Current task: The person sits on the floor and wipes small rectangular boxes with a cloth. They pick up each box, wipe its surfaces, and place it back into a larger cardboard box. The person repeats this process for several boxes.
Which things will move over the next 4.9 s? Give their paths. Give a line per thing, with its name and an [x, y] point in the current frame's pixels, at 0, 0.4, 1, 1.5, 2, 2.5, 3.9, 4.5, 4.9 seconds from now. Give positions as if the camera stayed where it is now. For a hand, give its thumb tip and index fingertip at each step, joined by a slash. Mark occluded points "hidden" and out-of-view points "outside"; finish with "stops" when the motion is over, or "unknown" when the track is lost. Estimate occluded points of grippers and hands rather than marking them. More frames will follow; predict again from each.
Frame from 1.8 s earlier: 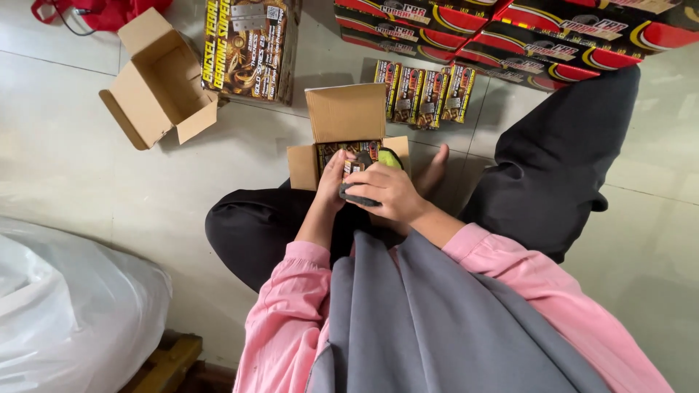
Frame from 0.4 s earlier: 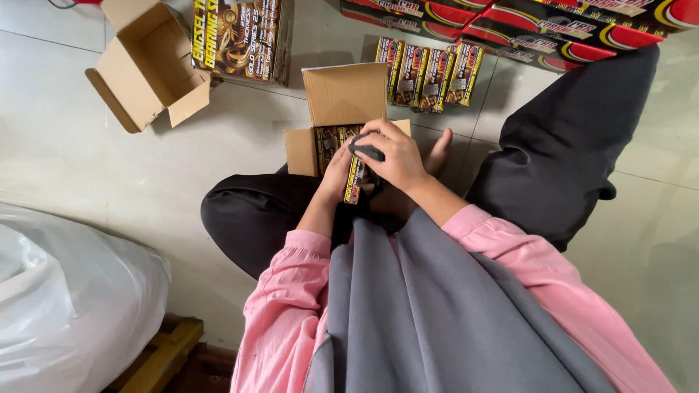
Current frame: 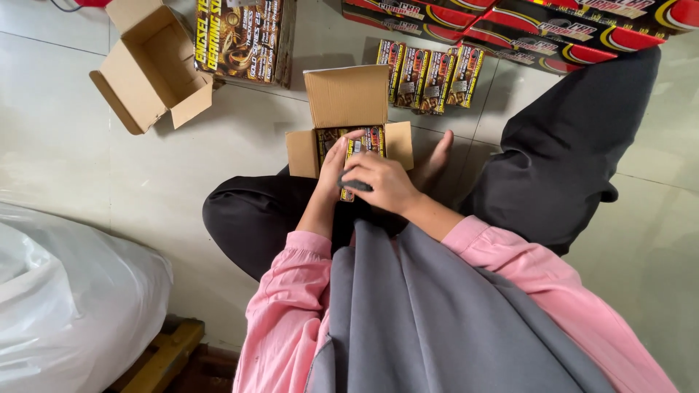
grey and green cloth: [359, 184] [367, 181] [377, 175] [377, 170] [380, 165] [381, 163] [378, 143] [371, 150] [373, 177]
small yellow and black printed box: [352, 167] [352, 167] [352, 187] [352, 189] [342, 177] [346, 175] [362, 163] [359, 163] [350, 151]
left hand: [343, 139]/[361, 130] [345, 139]/[363, 127] [356, 150]/[357, 156] [357, 159]/[358, 164] [347, 147]/[364, 155] [328, 140]/[364, 146] [354, 145]/[370, 142] [348, 143]/[368, 145] [339, 138]/[346, 120]
right hand: [346, 186]/[347, 181] [346, 185]/[347, 180] [364, 153]/[366, 149] [364, 155]/[367, 149] [367, 144]/[364, 134] [353, 162]/[356, 143] [373, 135]/[370, 131] [366, 146]/[360, 142] [355, 182]/[353, 182]

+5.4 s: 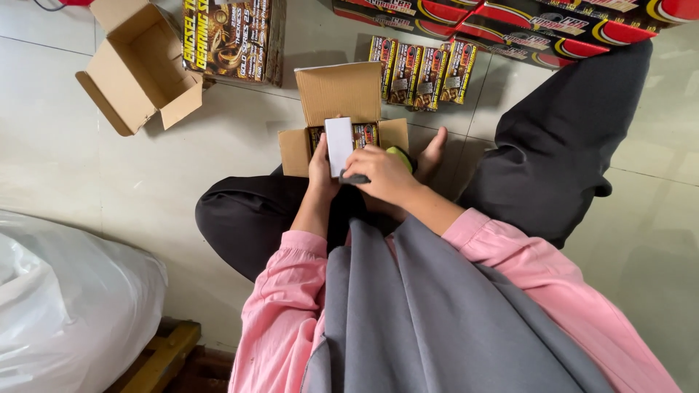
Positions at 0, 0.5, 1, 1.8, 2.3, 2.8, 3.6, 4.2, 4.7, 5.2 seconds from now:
grey and green cloth: [371, 172] [367, 157] [373, 143] [403, 123] [402, 134] [400, 139] [510, 115] [550, 109] [587, 111] [631, 119]
small yellow and black printed box: [340, 146] [351, 153] [356, 157] [323, 145] [319, 140] [324, 141] [316, 148] stops
left hand: [323, 126]/[348, 126] [338, 130]/[363, 133] [347, 139]/[366, 148] [333, 149]/[309, 130] [331, 152]/[326, 136] [336, 144]/[302, 121] [343, 155]/[309, 110] [333, 181]/[324, 118] [389, 47]/[390, 22] [388, 76]/[352, 52]
right hand: [351, 179]/[350, 178] [359, 156]/[355, 152] [366, 135]/[366, 130] [397, 104]/[405, 94] [394, 113]/[400, 104] [391, 121]/[396, 114] [539, 82]/[546, 74] [590, 86]/[609, 65] [610, 111]/[635, 86] [640, 121]/[668, 109]

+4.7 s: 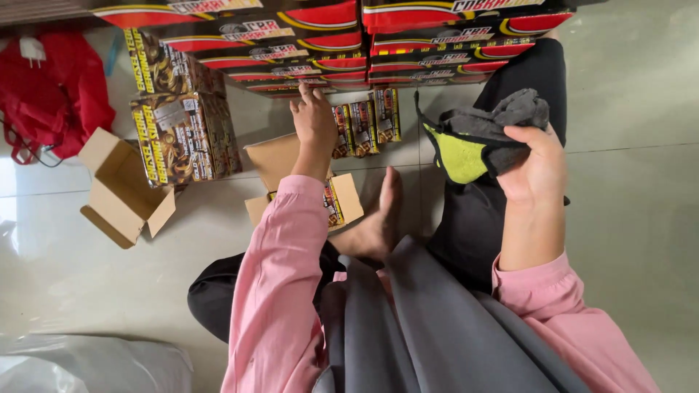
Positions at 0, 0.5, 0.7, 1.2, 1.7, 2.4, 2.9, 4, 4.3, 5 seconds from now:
grey and green cloth: [485, 135] [510, 142] [505, 145] [488, 151] [447, 171] [336, 230] [311, 241] [305, 221] [302, 219] [308, 211]
small yellow and black printed box: [314, 130] [314, 130] [313, 129] [312, 128] [329, 128] [309, 240] [310, 215] [303, 226] [304, 226] [311, 226]
left hand: [321, 114]/[314, 94] [330, 137]/[295, 125] [335, 128]/[298, 131] [327, 136]/[295, 127] [336, 135]/[320, 120] [295, 214]/[319, 211] [302, 210]/[324, 214] [292, 201]/[321, 201] [296, 203]/[322, 203] [303, 203]/[330, 208]
right hand: [504, 131]/[517, 103] [520, 141]/[537, 127] [516, 143]/[534, 127] [493, 148]/[510, 124] [450, 141]/[450, 131] [323, 221]/[317, 198] [313, 245]/[293, 244] [292, 232]/[289, 223] [296, 223]/[291, 223] [301, 207]/[298, 203]

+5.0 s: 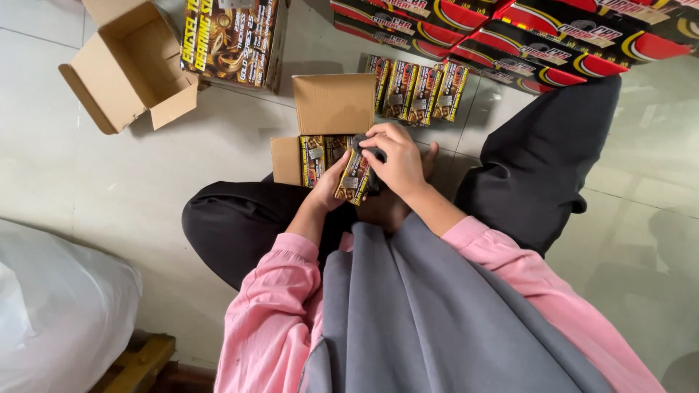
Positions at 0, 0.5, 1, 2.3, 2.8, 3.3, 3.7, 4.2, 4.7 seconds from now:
grey and green cloth: [369, 156] [374, 157] [368, 159] [369, 167] [384, 155] [377, 165] [370, 186] [377, 181] [378, 171]
small yellow and black printed box: [355, 175] [355, 174] [353, 172] [357, 172] [363, 173] [359, 171] [354, 157] stops
left hand: [349, 149]/[370, 165] [348, 151]/[368, 163] [346, 149]/[366, 159] [351, 150]/[370, 160] [359, 156]/[375, 165] [355, 149]/[371, 153] [338, 139]/[360, 147] [337, 150]/[354, 155] [348, 152]/[354, 155]
right hand: [363, 150]/[363, 145] [365, 150]/[365, 145] [360, 158]/[360, 153] [360, 169]/[359, 164] [376, 150]/[377, 144] [368, 158]/[368, 153] [351, 197]/[350, 192] [351, 196]/[348, 189] [357, 183]/[355, 176]

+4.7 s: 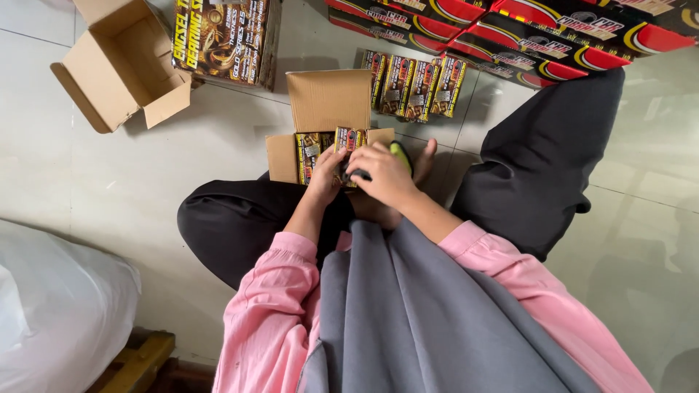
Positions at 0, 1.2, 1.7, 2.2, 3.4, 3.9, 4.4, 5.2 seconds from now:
grey and green cloth: [374, 168] [363, 161] [368, 154] [354, 180] [352, 184] [352, 183] [372, 149] [368, 155]
small yellow and black printed box: [349, 152] [346, 161] [349, 167] [349, 153] [346, 151] [337, 149] [349, 168] [346, 168]
left hand: [343, 149]/[350, 152] [339, 145]/[349, 139] [342, 144]/[356, 157] [331, 137]/[354, 152] [324, 137]/[350, 151] [316, 138]/[341, 143] [343, 145]/[356, 157] [340, 144]/[354, 155]
right hand: [352, 180]/[350, 173] [353, 163]/[354, 157] [358, 153]/[358, 146] [342, 184]/[341, 179] [336, 186]/[337, 183] [337, 184]/[337, 180] [361, 140]/[364, 136] [352, 154]/[355, 148]

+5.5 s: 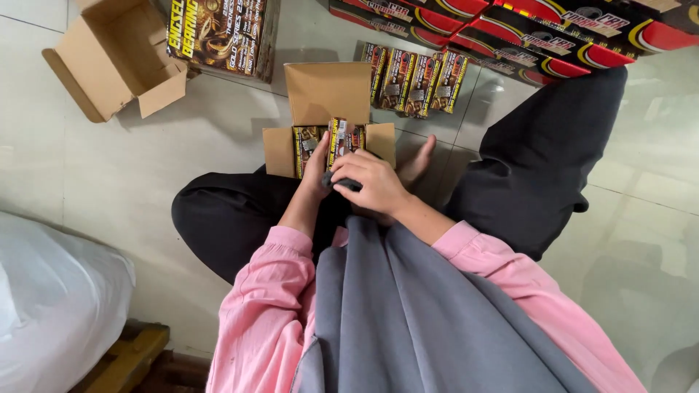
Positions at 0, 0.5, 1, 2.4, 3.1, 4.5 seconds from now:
grey and green cloth: [346, 182] [351, 175] [379, 159] [424, 165] [584, 189] [566, 135]
small yellow and black printed box: [339, 147] [346, 150] [350, 172] [379, 177] [518, 173] [488, 135]
left hand: [322, 127]/[344, 136] [329, 135]/[347, 145] [350, 151]/[361, 154] [389, 162]/[389, 160] [524, 113]/[520, 136] [483, 87]/[498, 79]
right hand: [331, 183]/[332, 180] [335, 173]/[336, 170] [369, 148]/[369, 141] [408, 163]/[409, 153] [547, 181]/[568, 167] [550, 130]/[549, 115]

